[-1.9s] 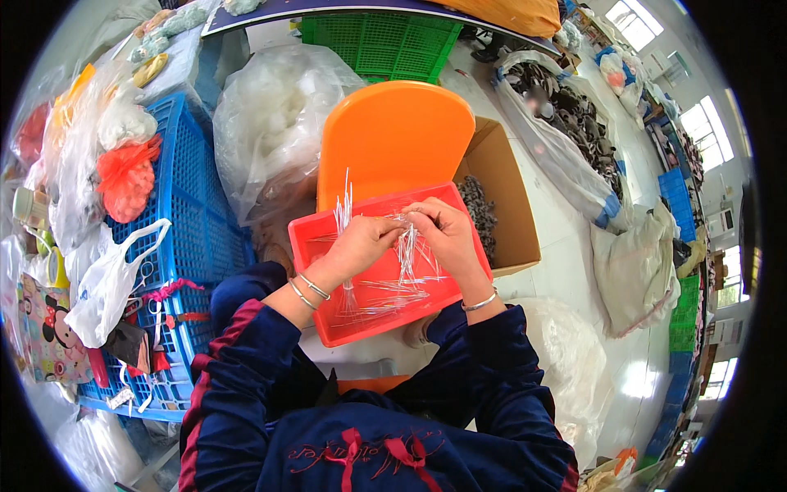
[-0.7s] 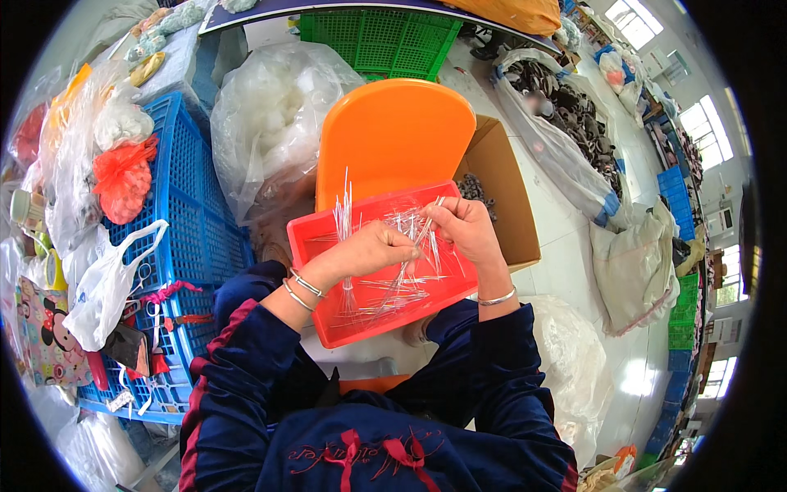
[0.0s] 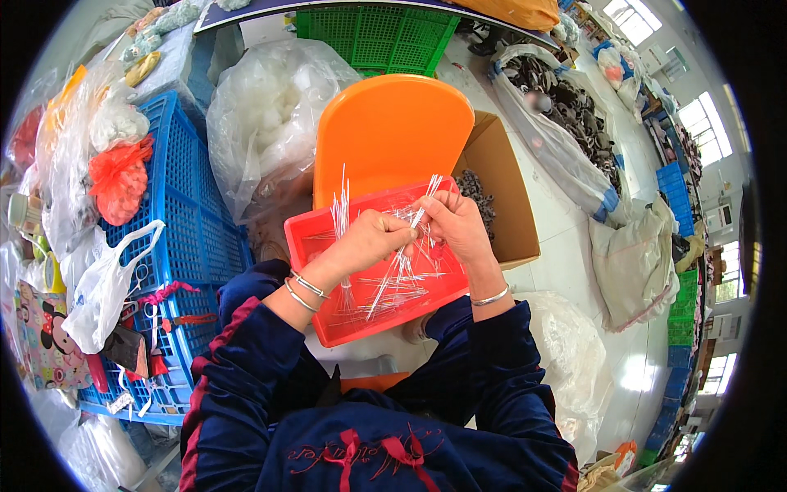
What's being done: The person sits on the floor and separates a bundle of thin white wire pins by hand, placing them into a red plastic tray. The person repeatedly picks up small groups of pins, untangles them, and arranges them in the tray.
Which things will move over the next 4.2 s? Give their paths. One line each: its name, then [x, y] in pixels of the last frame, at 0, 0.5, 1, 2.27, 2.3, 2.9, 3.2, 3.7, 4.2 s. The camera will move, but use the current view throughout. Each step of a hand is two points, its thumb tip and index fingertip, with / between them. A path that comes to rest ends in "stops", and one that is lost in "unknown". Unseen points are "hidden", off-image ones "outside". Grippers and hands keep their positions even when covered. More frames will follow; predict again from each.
small bunch of white wire pins: [413, 225] [415, 219] [416, 220] [388, 234] [387, 234] [398, 231] [401, 234] [405, 232] [409, 235]
left hand: [414, 235]/[408, 252] [407, 223]/[413, 229] [408, 225]/[413, 234] [401, 217]/[409, 214] [401, 218]/[409, 216] [391, 211]/[401, 219] [392, 214]/[400, 220] [393, 215]/[393, 226] [401, 221]/[399, 233]
right hand: [425, 201]/[421, 210] [441, 187]/[432, 194] [445, 186]/[437, 193] [408, 214]/[406, 232] [409, 214]/[406, 231] [411, 215]/[413, 231] [413, 210]/[410, 223] [435, 202]/[421, 204] [437, 204]/[418, 212]

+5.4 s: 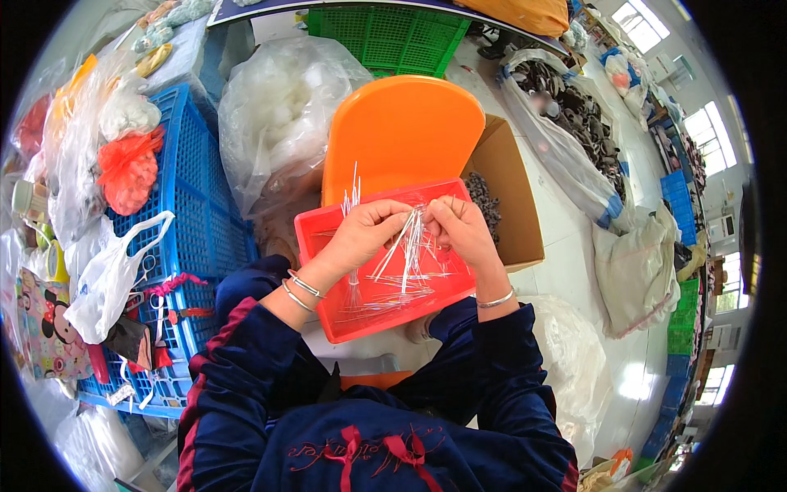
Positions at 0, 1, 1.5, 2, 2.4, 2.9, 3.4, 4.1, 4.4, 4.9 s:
small bunch of white wire pins: [411, 231] [417, 233] [394, 221] [413, 224] [412, 217] [411, 229] [397, 217] [410, 222] [414, 225] [417, 228]
left hand: [407, 215]/[416, 216] [410, 218]/[413, 229] [398, 209]/[408, 214] [406, 218]/[415, 215] [407, 215]/[411, 221] [413, 219]/[418, 226] [396, 203]/[403, 214] [410, 220]/[416, 227] stops
right hand: [431, 207]/[428, 219] [442, 202]/[423, 207] [467, 194]/[459, 197] [423, 208]/[423, 222] [456, 194]/[450, 202] [452, 197]/[434, 206] [483, 193]/[474, 194] [421, 217]/[422, 218] [445, 202]/[430, 201] [448, 199]/[427, 208]

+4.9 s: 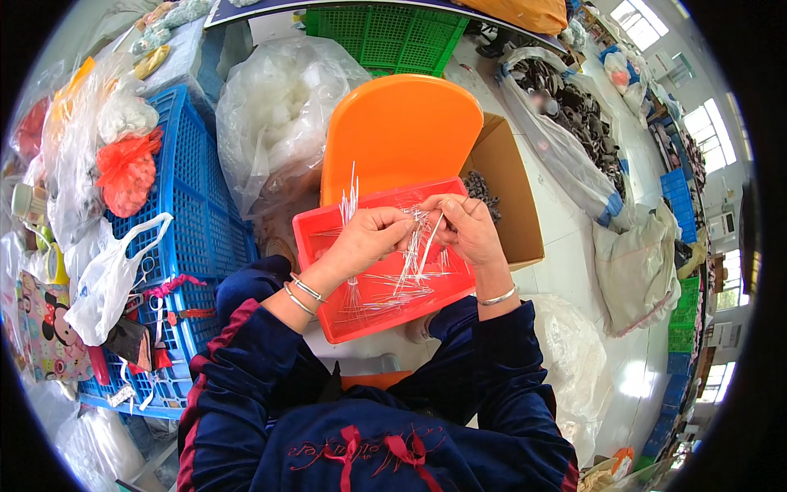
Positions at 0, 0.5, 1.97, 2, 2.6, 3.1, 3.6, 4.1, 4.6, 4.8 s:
long tied bundle of wire pins: [349, 216] [349, 216] [349, 216] [349, 216] [349, 216] [352, 233] [386, 241] [376, 219] [362, 204] [364, 206]
left hand: [410, 223]/[416, 232] [410, 227]/[408, 243] [412, 222]/[419, 239] [411, 222]/[419, 239] [415, 232]/[421, 250] [358, 221]/[347, 236] [394, 246]/[389, 256] [386, 220]/[384, 235] [371, 195]/[372, 211] [375, 198]/[376, 214]
right hand: [446, 198]/[425, 207] [493, 179]/[476, 189] [430, 207]/[413, 218] [430, 207]/[414, 219] [430, 203]/[420, 220] [421, 222]/[422, 219] [404, 212]/[398, 210] [428, 202]/[428, 216] [391, 241]/[396, 257] [387, 235]/[387, 241]

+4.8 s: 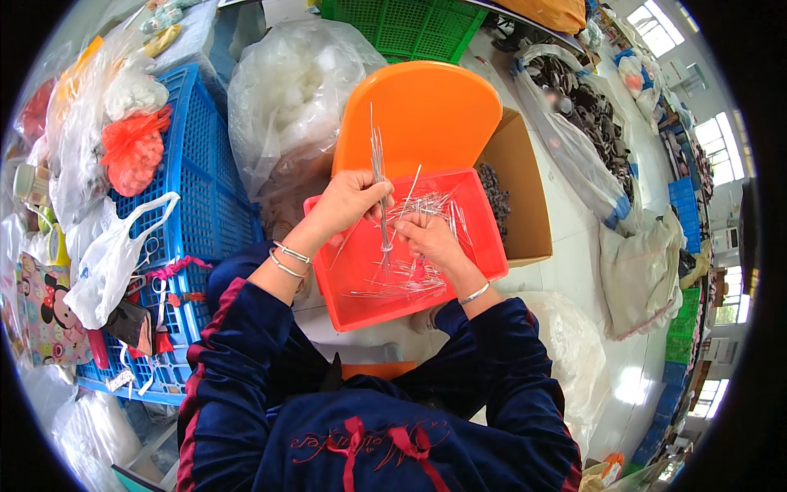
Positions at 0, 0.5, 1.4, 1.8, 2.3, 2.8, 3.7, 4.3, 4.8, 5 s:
long tied bundle of wire pins: [380, 192] [396, 205] [410, 215] [419, 218] [421, 215] [410, 215] [415, 216] [414, 214] [416, 218] [404, 216]
left hand: [389, 185]/[389, 200] [405, 205]/[405, 211] [416, 227]/[419, 220] [416, 226]/[420, 211] [422, 223]/[421, 216] [421, 210]/[427, 226] [422, 211]/[428, 228] [422, 206]/[426, 223] [426, 214]/[426, 229] [412, 215]/[407, 229]
right hand: [398, 223]/[398, 229] [402, 219]/[403, 214] [415, 215]/[414, 210] [426, 212]/[418, 212] [430, 207]/[423, 213] [443, 193]/[438, 204] [442, 196]/[432, 200] [435, 200]/[431, 202] [478, 178]/[471, 184] [560, 172]/[548, 174]

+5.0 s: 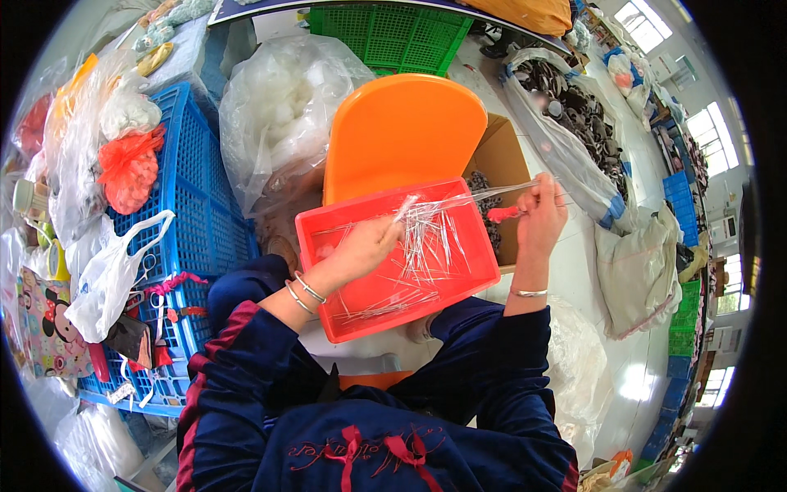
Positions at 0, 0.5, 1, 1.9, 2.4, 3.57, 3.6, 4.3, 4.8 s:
left hand: [401, 226]/[398, 240] [408, 208]/[415, 212] [412, 223]/[414, 234] [425, 218]/[422, 237] [428, 217]/[428, 234] [424, 234]/[419, 248] [424, 234]/[418, 249] [410, 199]/[413, 206] [410, 207]/[415, 210]
right hand: [547, 177]/[535, 179] [415, 215]/[416, 216] [427, 209]/[423, 216] [436, 202]/[440, 177] [441, 202]/[430, 199] [468, 185]/[458, 191] [468, 184]/[459, 191] [396, 259]/[387, 246] [422, 209]/[424, 224]

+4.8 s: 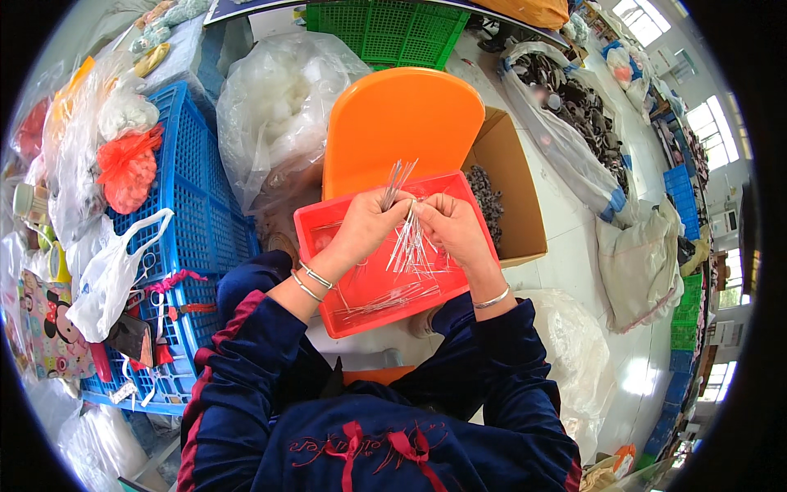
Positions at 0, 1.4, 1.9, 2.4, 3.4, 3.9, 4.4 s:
left hand: [408, 201]/[413, 204] [405, 218]/[405, 225] [416, 226]/[415, 235] [411, 234]/[408, 237] [409, 222]/[409, 226] stops
right hand: [420, 203]/[422, 218] [462, 184]/[457, 189] [470, 185]/[450, 189] [506, 176]/[493, 181] [458, 192]/[455, 199] [461, 191]/[443, 200] [508, 176]/[495, 181]

